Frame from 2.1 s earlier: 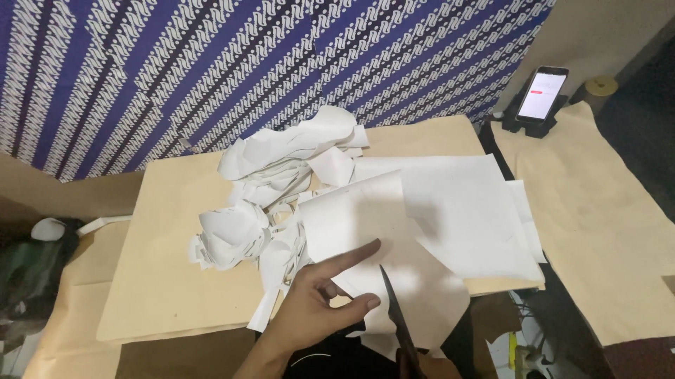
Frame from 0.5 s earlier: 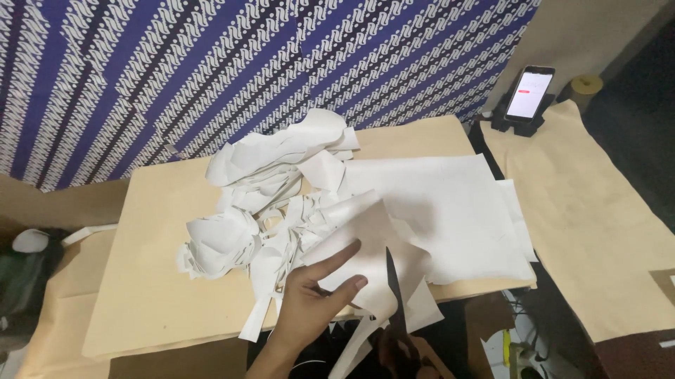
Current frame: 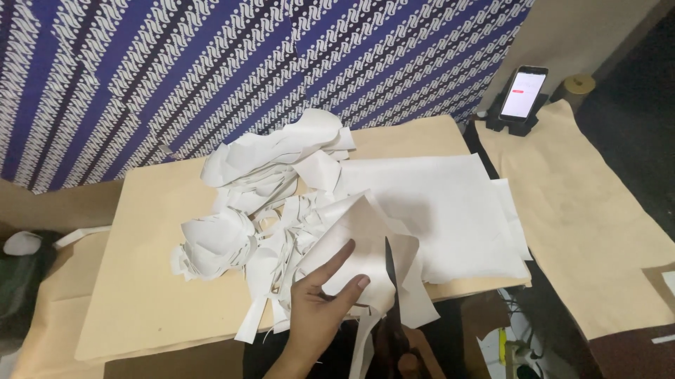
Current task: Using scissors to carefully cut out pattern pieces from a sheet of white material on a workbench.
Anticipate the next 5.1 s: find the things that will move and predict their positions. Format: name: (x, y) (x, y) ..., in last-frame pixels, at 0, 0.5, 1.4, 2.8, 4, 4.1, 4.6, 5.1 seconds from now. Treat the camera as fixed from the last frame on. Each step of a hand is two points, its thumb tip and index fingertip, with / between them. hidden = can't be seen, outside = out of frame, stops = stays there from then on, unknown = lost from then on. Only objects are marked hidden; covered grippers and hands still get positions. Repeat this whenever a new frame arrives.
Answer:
black scissors: hidden (388, 298) (388, 293) (388, 263) (386, 278) (387, 279) (394, 278) (439, 278)
white material sheet: (390, 279) (395, 278) (371, 301) (387, 276) (393, 288) stops
long curved white pattern piece: hidden hidden (343, 233) (363, 226) (346, 247) (347, 247) (345, 240) (288, 149)
left hand: (364, 279)/(352, 243) (367, 269)/(352, 238) (342, 252)/(345, 210) (361, 231)/(365, 200) (333, 260)/(366, 240) (334, 261)/(366, 241) (353, 237)/(366, 229) (267, 155)/(251, 130)

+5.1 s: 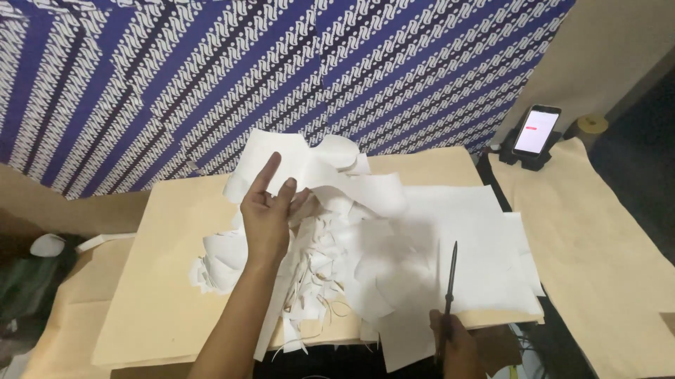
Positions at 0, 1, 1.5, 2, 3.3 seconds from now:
black scissors: (448, 305) (428, 281) (431, 285) (414, 332) (403, 338)
long curved white pattern piece: (311, 174) (297, 169) stops
white material offcut: hidden (359, 233) (363, 252) (354, 264) (355, 246)
left hand: (294, 179)/(280, 155) (336, 228)/(324, 210) (366, 237)/(352, 233) (362, 275)/(359, 261) (352, 259)/(334, 247)
right hand: (437, 309)/(430, 320) (418, 286)/(437, 289) (419, 288)/(434, 295) (407, 349)/(410, 353) (393, 369)/(393, 371)

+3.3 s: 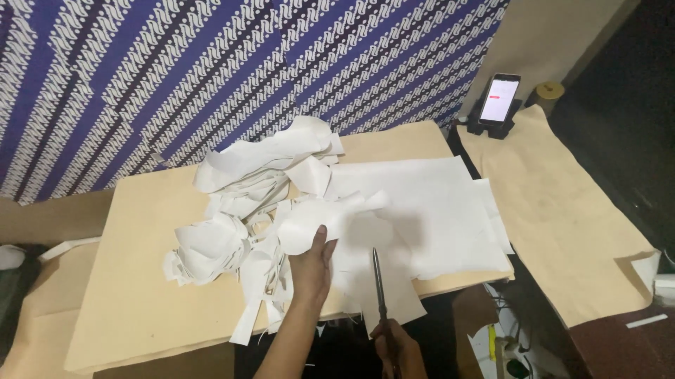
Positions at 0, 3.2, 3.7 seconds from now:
black scissors: (382, 307) (448, 249) (414, 299)
white material sheet: (382, 279) (366, 263) (342, 223)
left hand: (322, 230)/(305, 222) (358, 275)/(366, 258) (367, 245)/(348, 240)
right hand: (374, 337)/(375, 339) (402, 264)/(417, 255) (417, 321)/(393, 309)

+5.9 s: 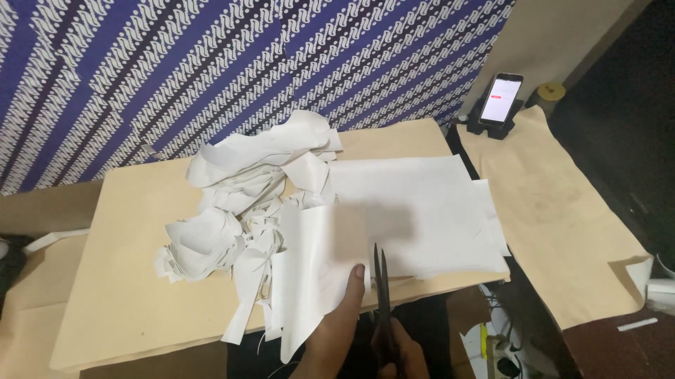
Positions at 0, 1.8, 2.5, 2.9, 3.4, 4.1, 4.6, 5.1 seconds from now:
black scissors: (384, 311) hidden (399, 291) (426, 278) (431, 275) (378, 315) stops
white material sheet: (322, 272) (354, 279) (351, 278) (353, 283) (349, 264) (317, 229) (322, 244) (326, 247)
left hand: (356, 262)/(323, 256) (395, 351)/(392, 288) (391, 292)/(373, 290) (356, 320)/(346, 282) (355, 298)/(351, 260) (340, 269)/(342, 243) (342, 278)/(344, 249) (344, 281)/(345, 246)

